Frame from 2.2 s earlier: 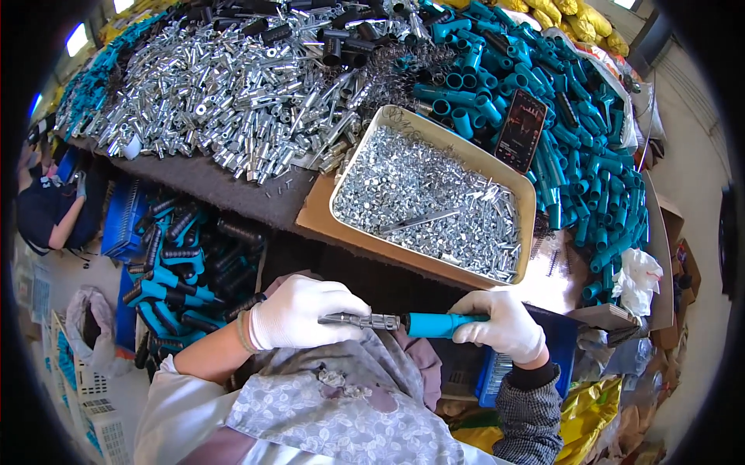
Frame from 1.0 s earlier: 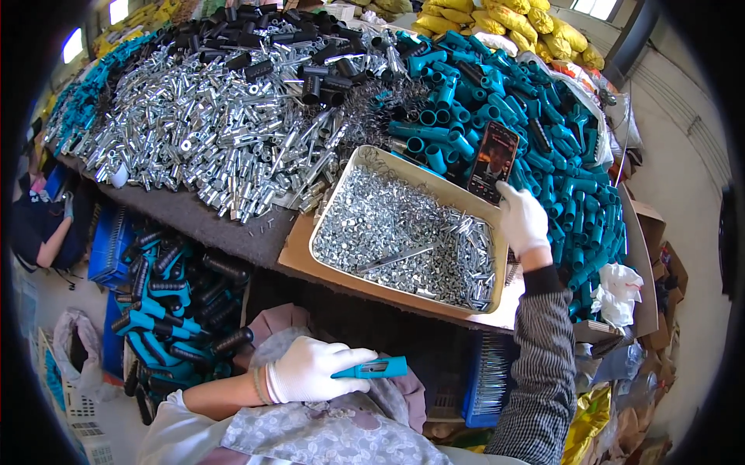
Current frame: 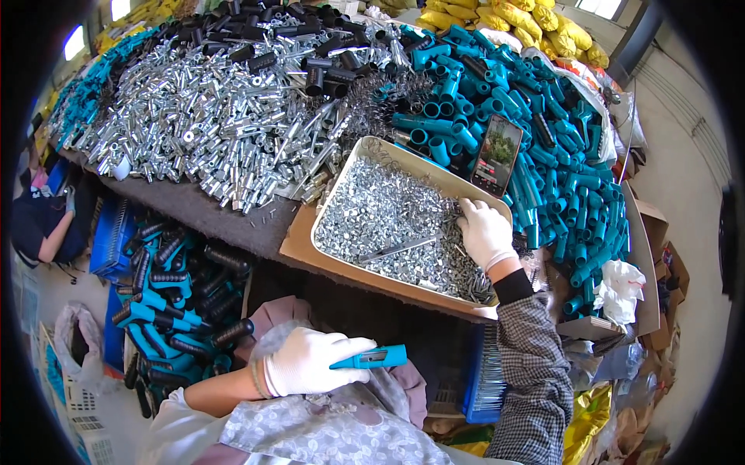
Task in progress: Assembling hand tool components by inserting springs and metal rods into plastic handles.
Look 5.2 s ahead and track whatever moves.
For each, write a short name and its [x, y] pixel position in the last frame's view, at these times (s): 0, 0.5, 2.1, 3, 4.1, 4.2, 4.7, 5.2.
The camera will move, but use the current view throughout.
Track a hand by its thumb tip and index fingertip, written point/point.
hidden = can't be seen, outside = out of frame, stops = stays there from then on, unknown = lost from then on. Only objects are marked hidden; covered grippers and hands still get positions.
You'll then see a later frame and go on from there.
teal plastic tube housing: [374, 358] [371, 356] [356, 360] [368, 345] [354, 342] [363, 346] [355, 341] [372, 326]
left hand: [364, 380]/[367, 348] [361, 377]/[367, 344] [350, 381]/[352, 354] [350, 361]/[357, 329] [349, 355]/[366, 307] [350, 356]/[366, 306] [354, 361]/[360, 307] [350, 347]/[358, 316]
right hand: [463, 220]/[465, 204] [457, 240]/[460, 237] [362, 369]/[370, 349] [421, 243]/[422, 243] [364, 358]/[362, 322] [370, 358]/[368, 327] [389, 334]/[391, 317] [437, 250]/[439, 247]

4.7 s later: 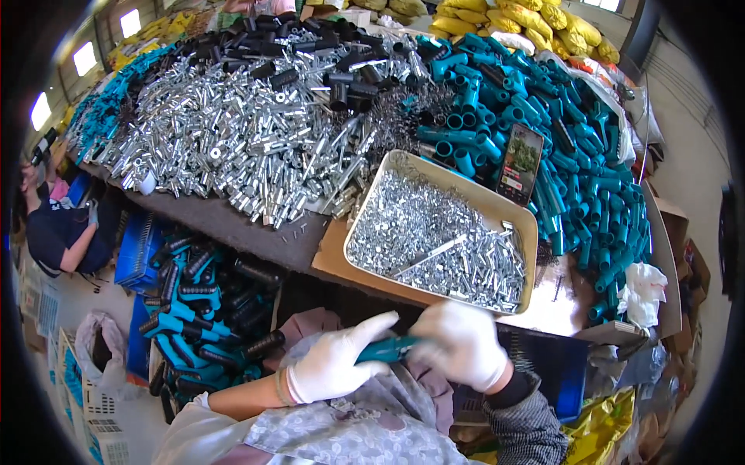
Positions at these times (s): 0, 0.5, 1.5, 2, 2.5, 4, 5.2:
teal plastic tube housing: [387, 349] [403, 335] [407, 309] [394, 295] [295, 246] [423, 370] [389, 279]
slotted metal cylinder with rod: hidden hidden [396, 313] [356, 352] [296, 321] hidden hidden
black plastic sleeve: [339, 96] [339, 96] [339, 96] [339, 96] [335, 88] [441, 370] [390, 282]
dark coil spring: hidden hidden hidden hidden hidden [558, 282] [401, 270]
left hand: [385, 368]/[392, 316] [381, 355]/[389, 325] [383, 339]/[394, 311] [375, 324]/[388, 299] [272, 264]/[303, 256] [431, 393]/[438, 352] [392, 308]/[389, 278]
right hand: [420, 342]/[421, 325] [465, 259]/[467, 255] [398, 327]/[411, 295] [381, 315]/[384, 281] [334, 99]/[346, 98] [557, 291]/[567, 294] [605, 166]/[606, 166]

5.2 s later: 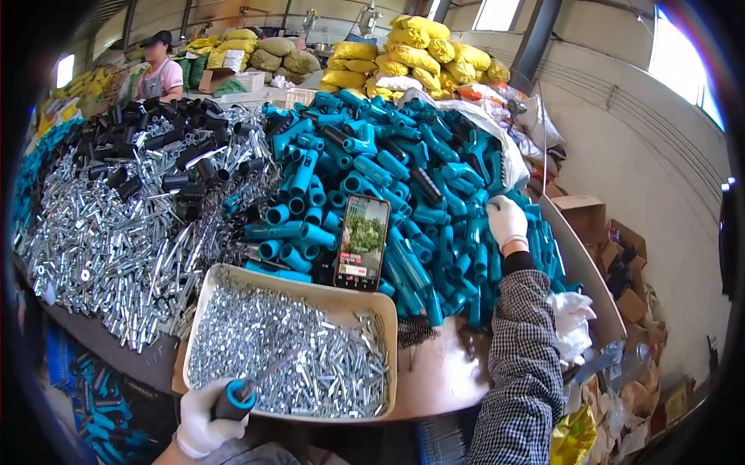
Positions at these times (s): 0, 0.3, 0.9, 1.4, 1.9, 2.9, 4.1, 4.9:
teal plastic tube housing: [237, 398] [192, 378] [194, 383] [224, 364] [263, 462] outside hidden hidden
black plastic sleeve: [231, 406] [196, 379] [198, 386] [210, 380] [266, 464] outside [224, 451] [215, 456]
dark coil spring: [247, 387] [189, 365] [192, 370] [231, 352] [309, 452] hidden hidden hidden
teal and black pistol-grip handle: hidden hidden hidden [470, 194] [398, 442] [310, 458] [250, 454] [251, 449]
left hand: [246, 426]/[239, 396] [193, 397]/[199, 370] [195, 396]/[210, 379] [218, 401]/[232, 381] outside/[271, 442] outside outside/[232, 453] outside/[233, 451]
right hand: [483, 201]/[485, 200] [443, 144]/[452, 141] [427, 183]/[434, 173] [464, 204]/[481, 191] [365, 452]/[364, 431] outside outside outside

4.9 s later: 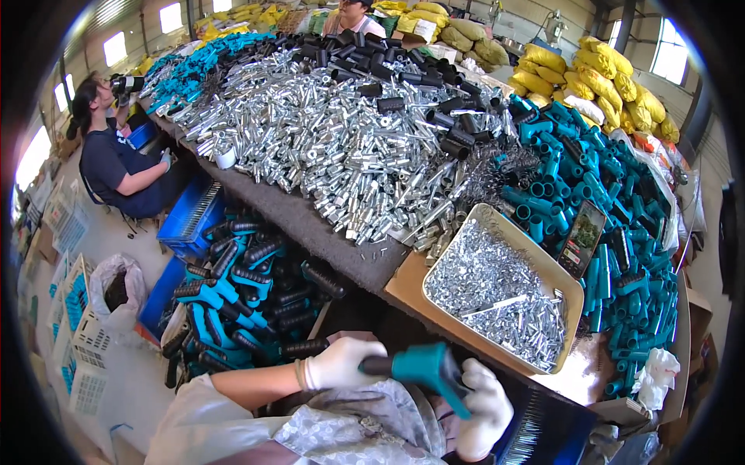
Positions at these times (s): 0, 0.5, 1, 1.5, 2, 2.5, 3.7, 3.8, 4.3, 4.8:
teal plastic tube housing: hidden [401, 358] [411, 393] [412, 381] hidden hidden [411, 403] [417, 406] [457, 393] hidden
slotted metal cylinder with rod: hidden [399, 333] [409, 367] [406, 365] hidden hidden [397, 391] [399, 397] [498, 386] hidden
black plastic sleeve: [376, 366] [405, 394] [410, 424] hidden hidden hidden hidden hidden [414, 393] hidden
teal and black pistol-grip handle: [431, 370] [413, 427] hidden hidden hidden hidden [467, 412] [463, 413] [373, 395] [391, 387]
short metal nozzle fitting: hidden hidden [315, 185] [389, 344] hidden hidden [380, 378] [404, 381] [534, 378] hidden
left hand: [382, 387]/[384, 369] [394, 319]/[397, 305] [320, 187]/[315, 183] [393, 351]/[399, 333] [380, 389]/[385, 379] [385, 397]/[392, 386] [383, 385]/[386, 370] [383, 396]/[386, 388] [373, 417]/[398, 375] [377, 402]/[395, 379]
right hand: [454, 402]/[452, 397] [409, 379]/[391, 377] [402, 390]/[397, 369] [405, 386]/[412, 359] [401, 396]/[395, 389] [408, 396]/[400, 383] [399, 404]/[399, 386] [400, 404]/[398, 387] [520, 381]/[501, 381] [388, 362]/[391, 356]

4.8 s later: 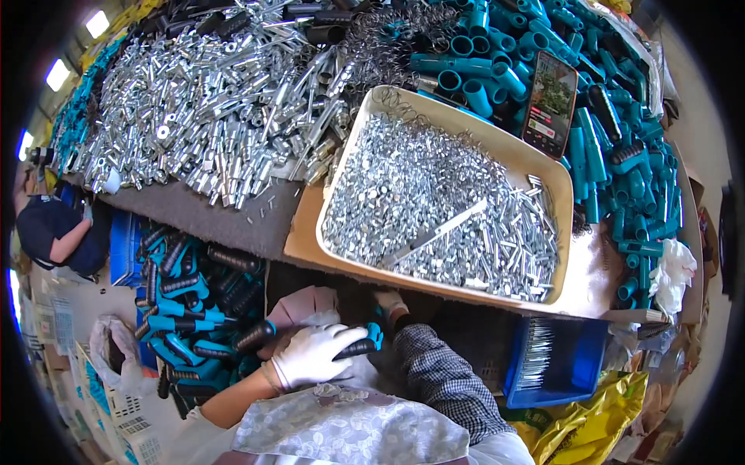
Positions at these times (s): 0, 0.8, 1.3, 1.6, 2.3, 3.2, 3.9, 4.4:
teal and black pistol-grip handle: [362, 343] [389, 309] [338, 317] [298, 322] [180, 329] [167, 321] hidden hidden
left hand: [353, 365]/[364, 332] [385, 325]/[378, 300] [376, 318]/[368, 309] [376, 316]/[371, 303] [184, 345]/[178, 317] [166, 333]/[157, 320] [290, 178]/[295, 156] [353, 91]/[345, 68]
right hand: [369, 293]/[371, 284] [366, 293]/[373, 279] [371, 287]/[371, 279] [372, 292]/[377, 279] [412, 290]/[403, 290] [379, 332]/[370, 327] [453, 94]/[452, 98] [427, 81]/[431, 83]

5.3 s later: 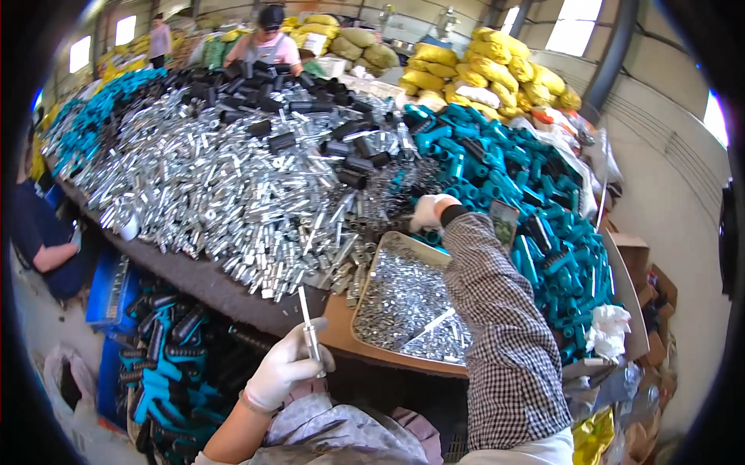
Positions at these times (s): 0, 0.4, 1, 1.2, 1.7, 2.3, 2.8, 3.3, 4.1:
slotted metal cylinder with rod: [312, 343] [318, 352] [405, 401] [389, 398] [379, 403] [362, 395] [355, 385] [395, 309] [398, 317]
tangled bunch of wire springs: hidden hidden hidden hidden hidden hidden [495, 291] [502, 299] [436, 383]
left hand: [319, 368]/[322, 325] [318, 345]/[326, 336] [389, 427]/[404, 382] [386, 413]/[395, 367] [375, 410]/[373, 365] [354, 398]/[342, 348] [341, 380]/[325, 333] [378, 323]/[381, 316] [420, 396]/[440, 369]
right hand: [412, 231]/[424, 227] [437, 244]/[441, 228] [385, 410]/[397, 393] [396, 405]/[399, 383] [460, 268]/[463, 265] [475, 237]/[476, 236] [501, 275]/[503, 265] [519, 319]/[520, 309] [465, 372]/[431, 364]

